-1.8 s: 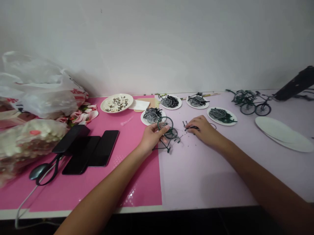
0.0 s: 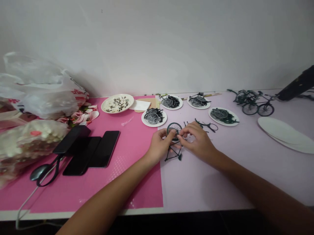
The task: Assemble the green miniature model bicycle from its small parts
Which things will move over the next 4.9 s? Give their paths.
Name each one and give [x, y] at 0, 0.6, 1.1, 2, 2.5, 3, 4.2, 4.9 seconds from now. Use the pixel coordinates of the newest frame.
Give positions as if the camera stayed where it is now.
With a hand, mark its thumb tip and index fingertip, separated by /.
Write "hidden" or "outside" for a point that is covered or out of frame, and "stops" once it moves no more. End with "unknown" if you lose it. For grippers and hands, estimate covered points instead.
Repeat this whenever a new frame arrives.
green miniature model bicycle: [174, 140] [174, 139] [175, 139] [179, 143] [181, 148] stops
left hand: [178, 129]/[176, 135] [182, 132]/[179, 134] [182, 132]/[179, 134] [186, 137]/[178, 132] [188, 143]/[180, 134] stops
right hand: [179, 136]/[182, 139] [179, 136]/[180, 138] [178, 138]/[181, 138] [180, 135]/[177, 135] [180, 136]/[180, 143] [179, 139]/[183, 145] stops

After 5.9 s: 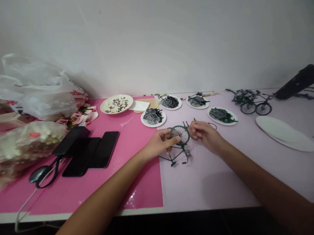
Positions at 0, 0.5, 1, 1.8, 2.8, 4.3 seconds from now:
green miniature model bicycle: [178, 144] [171, 138] [170, 136] [168, 135] [168, 137] [173, 137]
left hand: [185, 139]/[180, 141] [178, 130]/[170, 135] [174, 127]/[168, 133] [172, 126]/[166, 131] [173, 128]/[168, 132] [179, 130]/[174, 133]
right hand: [191, 126]/[196, 133] [200, 117]/[204, 121] [196, 127]/[194, 126] [194, 129]/[193, 131] [200, 132]/[197, 131] [191, 122]/[188, 121]

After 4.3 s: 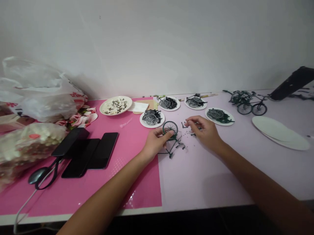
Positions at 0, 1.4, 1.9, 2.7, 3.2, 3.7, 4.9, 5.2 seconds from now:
green miniature model bicycle: [171, 138] [173, 136] [175, 136] [176, 133] [176, 133] [176, 133] [178, 141] [176, 144]
left hand: [177, 131]/[173, 134] [178, 135]/[175, 135] [179, 136]/[175, 141] [178, 136]/[178, 140] [177, 138]/[180, 138] [178, 135]/[176, 144] [182, 137]/[180, 142] [182, 138]/[179, 142]
right hand: [188, 123]/[186, 122] [185, 125]/[183, 125] [179, 133]/[178, 134] [177, 137]/[187, 127] [177, 136]/[187, 127] [179, 133]/[188, 127] [177, 134]/[178, 126] [177, 133]/[175, 128]

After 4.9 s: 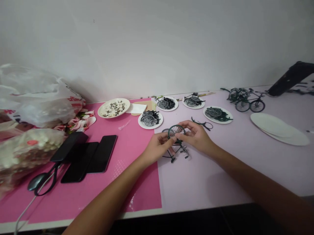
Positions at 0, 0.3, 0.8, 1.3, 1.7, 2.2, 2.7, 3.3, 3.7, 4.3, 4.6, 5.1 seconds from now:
green miniature model bicycle: [176, 142] [175, 144] [166, 135] [156, 127] [157, 128] [164, 131] [168, 134] [174, 140] [175, 141] [174, 140] [174, 139] [174, 136]
left hand: [180, 138]/[178, 143] [180, 138]/[177, 142] [166, 126]/[163, 130] [150, 117]/[151, 119] [154, 119]/[155, 121] [163, 123]/[160, 125] [171, 126]/[167, 127] [179, 134]/[173, 134] [180, 136]/[173, 136] [180, 138]/[173, 137] [179, 137]/[173, 137] [179, 140]/[175, 137]
right hand: [175, 134]/[176, 127] [175, 134]/[173, 129] [197, 114]/[195, 114] [190, 127]/[190, 130] [184, 132]/[183, 135] [181, 132]/[183, 137] [186, 123]/[185, 127] [178, 132]/[177, 134] [178, 133]/[178, 135] [180, 134]/[178, 136] [179, 135]/[175, 135] [179, 136]/[178, 138]

